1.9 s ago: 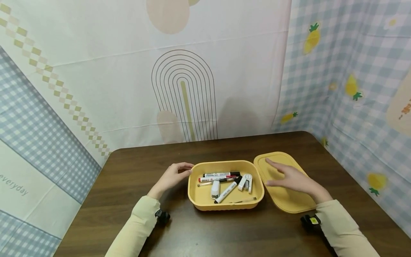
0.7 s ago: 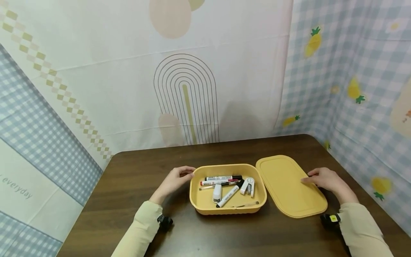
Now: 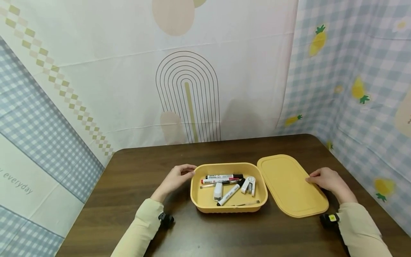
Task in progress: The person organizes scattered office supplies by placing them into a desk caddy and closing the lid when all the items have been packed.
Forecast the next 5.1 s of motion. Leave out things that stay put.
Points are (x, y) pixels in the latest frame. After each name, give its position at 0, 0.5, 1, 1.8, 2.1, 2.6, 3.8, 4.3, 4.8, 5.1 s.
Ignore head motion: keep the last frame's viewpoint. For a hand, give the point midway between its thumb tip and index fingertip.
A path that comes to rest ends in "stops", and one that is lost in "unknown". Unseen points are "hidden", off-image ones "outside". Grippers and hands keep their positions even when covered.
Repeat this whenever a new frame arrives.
yellow plastic lid: (292, 186) (290, 186) (282, 185) (283, 185) (283, 185) (284, 185) (289, 176) (283, 169) (277, 161) (272, 156)
right hand: (309, 178) (307, 178) (298, 176) (298, 174) (298, 174) (299, 174) (303, 165) unknown

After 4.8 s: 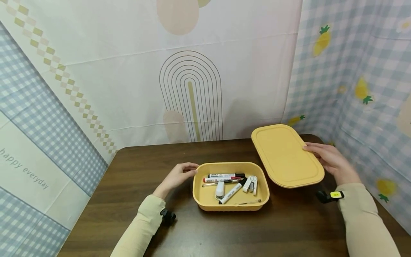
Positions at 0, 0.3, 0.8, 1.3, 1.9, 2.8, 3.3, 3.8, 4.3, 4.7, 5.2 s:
yellow plastic lid: (279, 161) (274, 155) (257, 161) (246, 169) (243, 170) (225, 143) (227, 143) (230, 140) (231, 150) (234, 165) (233, 174)
left hand: (200, 169) (200, 168) (204, 145) (216, 140) (219, 146) (199, 138) (198, 137) (197, 136) (198, 148) (203, 171) (203, 180)

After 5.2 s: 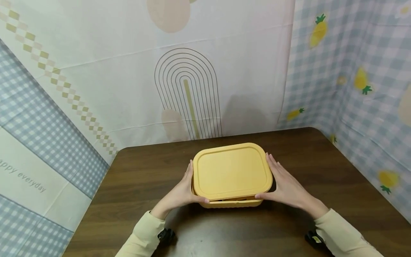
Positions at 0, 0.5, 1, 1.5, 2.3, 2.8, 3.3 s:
yellow plastic lid: (232, 171) (231, 176) (230, 178) (230, 182) (226, 182) stops
left hand: (201, 178) (201, 180) (200, 182) (198, 185) (194, 185) (193, 184) (192, 177)
right hand: (263, 174) (261, 177) (261, 179) (261, 184) (258, 185) (256, 183) (254, 175)

